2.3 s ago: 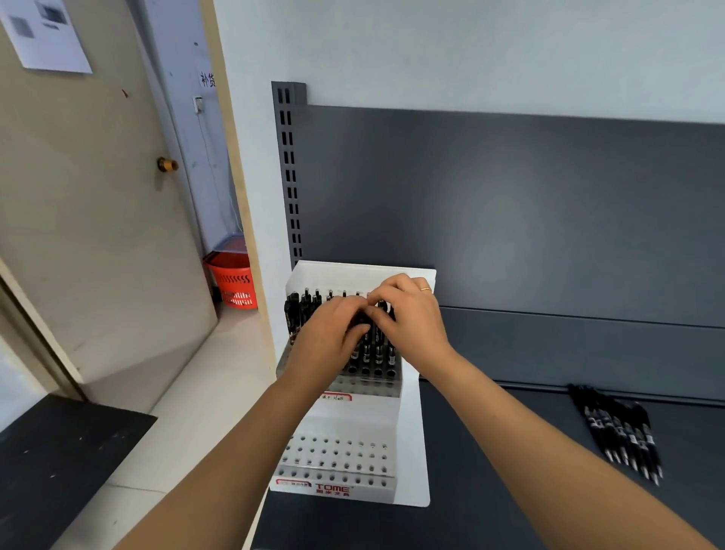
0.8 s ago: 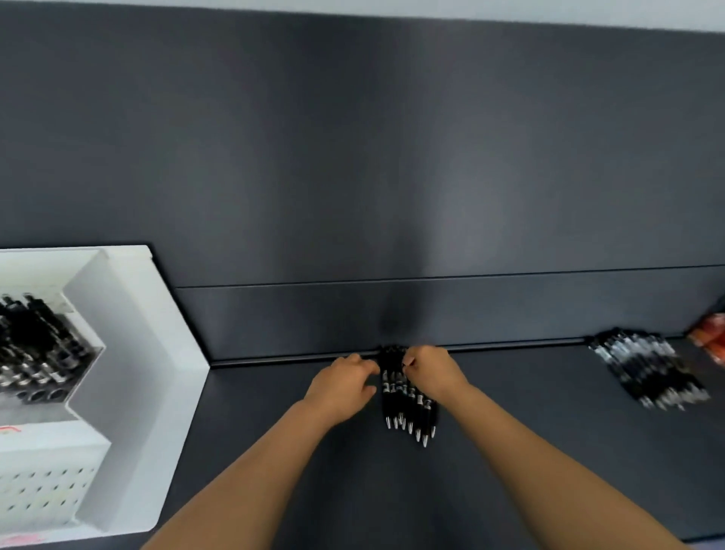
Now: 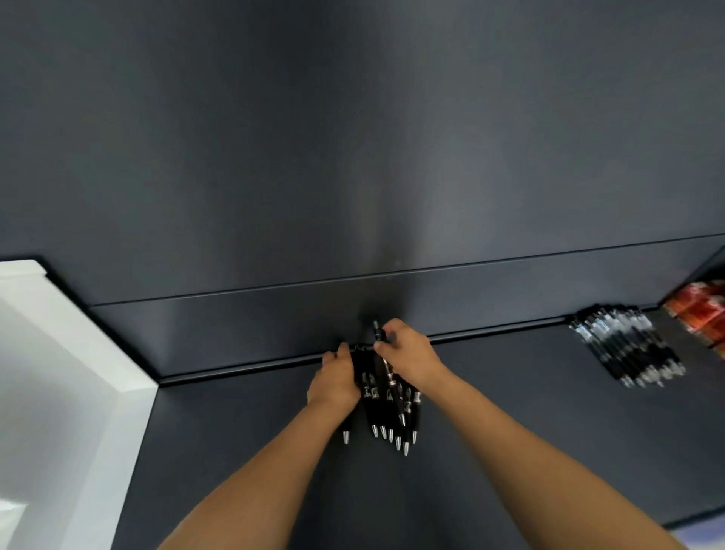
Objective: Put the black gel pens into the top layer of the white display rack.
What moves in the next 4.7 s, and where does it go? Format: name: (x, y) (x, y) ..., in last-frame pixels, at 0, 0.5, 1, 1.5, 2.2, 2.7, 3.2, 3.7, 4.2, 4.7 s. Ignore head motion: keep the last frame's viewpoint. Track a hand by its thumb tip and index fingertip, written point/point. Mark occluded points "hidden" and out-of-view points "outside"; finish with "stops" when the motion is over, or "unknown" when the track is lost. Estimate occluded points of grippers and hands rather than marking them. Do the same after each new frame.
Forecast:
black gel pen: (346, 406) (277, 375) outside outside outside outside hidden hidden hidden hidden
black gel pen: (390, 373) (341, 380) (82, 411) outside outside outside hidden hidden hidden hidden
left hand: (354, 380)/(346, 345) (290, 368)/(290, 348) (15, 360)/outside outside outside outside outside (314, 378)/(324, 355) (373, 413)/(376, 387) (363, 400)/(353, 373)
right hand: (374, 343)/(382, 341) (331, 333)/(326, 323) (57, 332)/(52, 346) outside outside outside (88, 357)/(104, 341) (374, 383)/(372, 363) (418, 390)/(409, 384) (418, 389)/(418, 367)

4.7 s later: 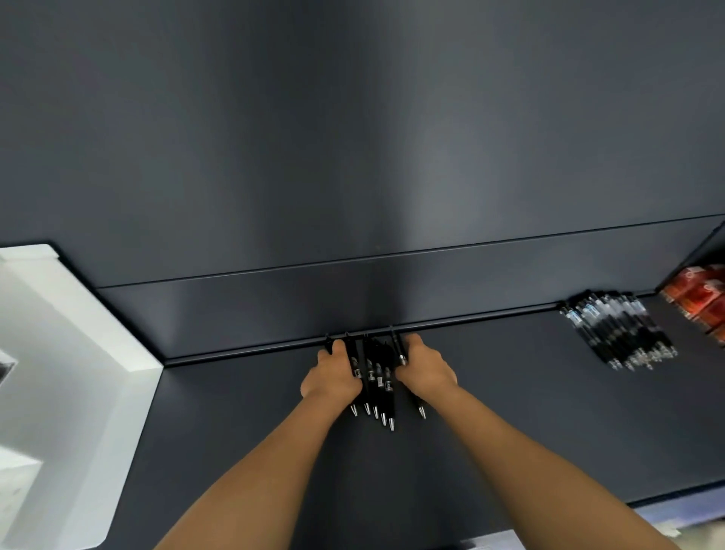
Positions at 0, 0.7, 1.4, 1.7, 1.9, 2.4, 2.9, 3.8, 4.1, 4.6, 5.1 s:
black gel pen: (341, 375) (263, 320) outside outside outside outside outside hidden hidden hidden hidden
black gel pen: (407, 372) (307, 328) outside outside outside outside outside hidden hidden hidden hidden
black gel pen: hidden hidden hidden hidden hidden hidden hidden (355, 373) (355, 373) (357, 372) (305, 358)
black gel pen: hidden hidden hidden hidden hidden hidden hidden (385, 386) (385, 386) (402, 388) (401, 365)
left hand: (351, 379)/(342, 355) (263, 329)/(259, 302) outside outside outside outside outside (281, 335)/(291, 320) (334, 372)/(339, 353) (356, 376)/(358, 359) (331, 375)/(337, 354)
right hand: (403, 369)/(404, 350) (304, 312)/(301, 308) outside outside outside outside outside (348, 344)/(347, 335) (385, 368)/(379, 359) (399, 374)/(401, 357) (395, 343)/(397, 336)

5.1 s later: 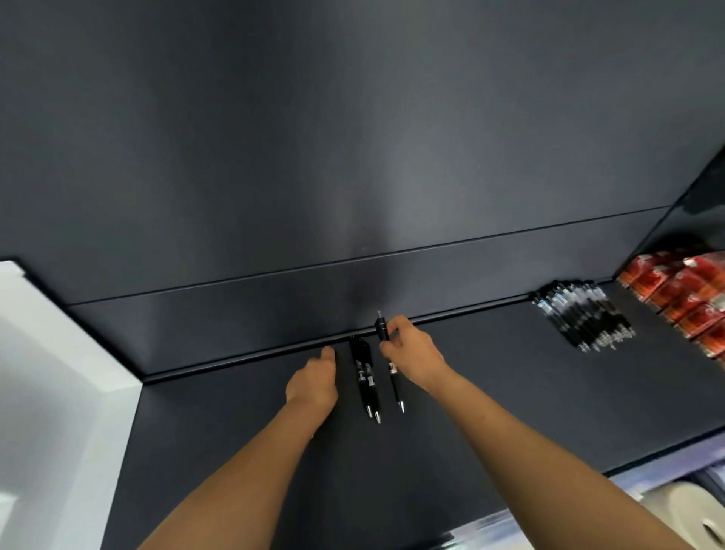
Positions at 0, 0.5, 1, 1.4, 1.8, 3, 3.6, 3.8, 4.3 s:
black gel pen: (295, 363) (227, 350) outside outside outside outside hidden hidden hidden
black gel pen: (391, 363) (268, 350) outside outside outside outside hidden hidden hidden
left hand: (322, 378)/(326, 358) (230, 362)/(237, 337) outside outside outside outside outside outside (292, 346)/(299, 327)
right hand: (384, 342)/(385, 335) (268, 327)/(258, 320) outside outside outside outside outside outside (340, 343)/(335, 332)

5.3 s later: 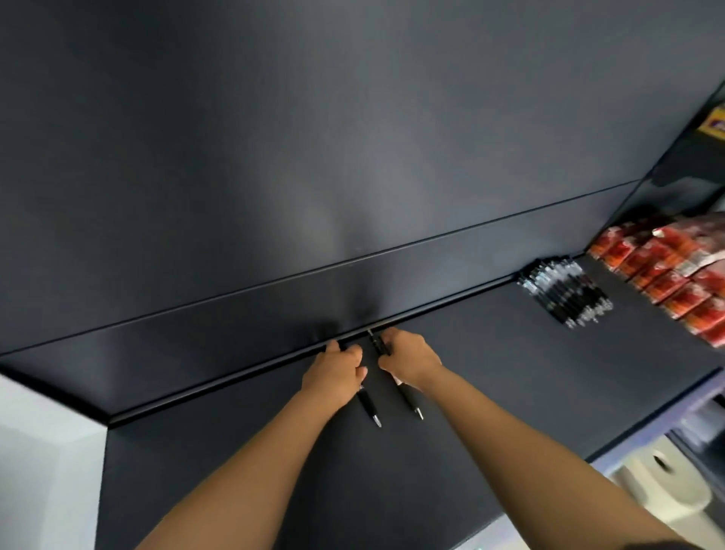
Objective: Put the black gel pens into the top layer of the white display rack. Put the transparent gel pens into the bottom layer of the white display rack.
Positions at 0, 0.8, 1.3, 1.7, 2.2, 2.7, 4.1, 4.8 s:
black gel pen: (361, 391) (187, 428) hidden hidden outside outside hidden hidden
black gel pen: (395, 375) (240, 434) outside hidden outside outside hidden hidden
left hand: (363, 366)/(356, 362) (199, 421)/(205, 395) outside unknown
right hand: (385, 360)/(387, 356) (228, 375)/(221, 376) outside unknown

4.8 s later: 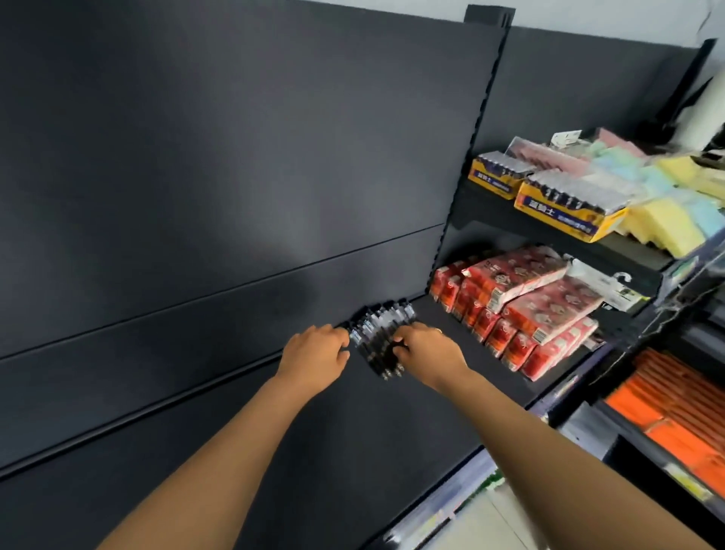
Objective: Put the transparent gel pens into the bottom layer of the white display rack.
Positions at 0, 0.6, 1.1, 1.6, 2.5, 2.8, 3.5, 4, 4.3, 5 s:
transparent gel pen: hidden hidden (377, 323) (379, 325) outside hidden hidden hidden hidden hidden
transparent gel pen: hidden hidden (372, 326) (373, 329) outside hidden hidden hidden hidden hidden
transparent gel pen: hidden hidden hidden (364, 353) outside hidden hidden hidden hidden hidden
transparent gel pen: hidden hidden hidden (354, 358) outside hidden hidden hidden hidden hidden
left hand: (346, 343)/(345, 342) (369, 364)/(361, 345) (382, 353)/(356, 341) (365, 370)/(351, 346) outside unknown
right hand: (399, 345)/(396, 338) (372, 350)/(376, 337) (381, 323)/(380, 322) (380, 328)/(379, 327) outside unknown

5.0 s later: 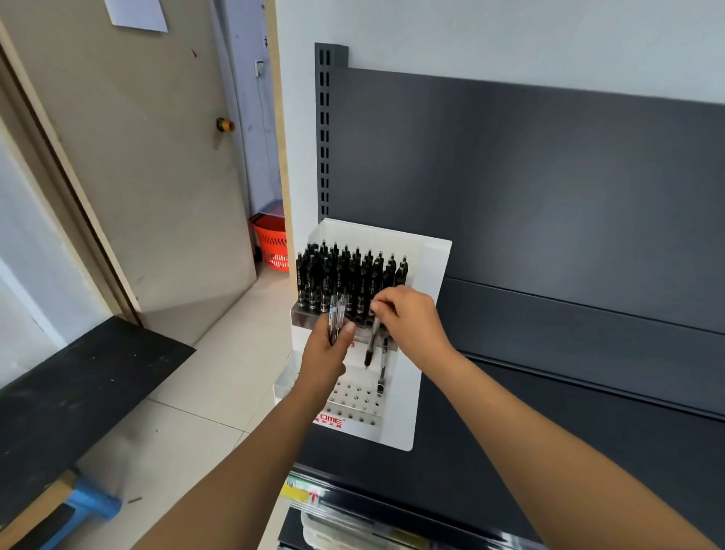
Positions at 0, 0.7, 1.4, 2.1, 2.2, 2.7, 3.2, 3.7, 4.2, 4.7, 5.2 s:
transparent gel pen: (374, 336) (372, 363) (370, 364) (370, 364) (370, 364) (370, 364) (370, 364) (370, 364) (370, 364) hidden hidden
transparent gel pen: (340, 328) (346, 341) (364, 338) (360, 359) (359, 362) (359, 362) (359, 362) (359, 362) (359, 362) hidden hidden
transparent gel pen: (333, 328) (336, 341) (332, 334) (341, 338) (343, 338) (354, 335) (349, 360) (347, 359) (347, 359) hidden hidden
left hand: (352, 320)/(350, 329) (348, 341)/(353, 339) (343, 333)/(349, 331) (342, 336)/(348, 330) (340, 335)/(347, 331) (335, 329)/(342, 319) (328, 341)/(334, 334) (348, 328)/(356, 314) (600, 372)/(594, 369) outside outside
right hand: (374, 298)/(371, 304) (371, 325)/(373, 326) (375, 298)/(374, 305) (365, 318)/(362, 319) (366, 305)/(361, 310) (354, 301)/(356, 305) (349, 325)/(350, 325) (361, 325)/(363, 317) (641, 401)/(639, 393) outside outside

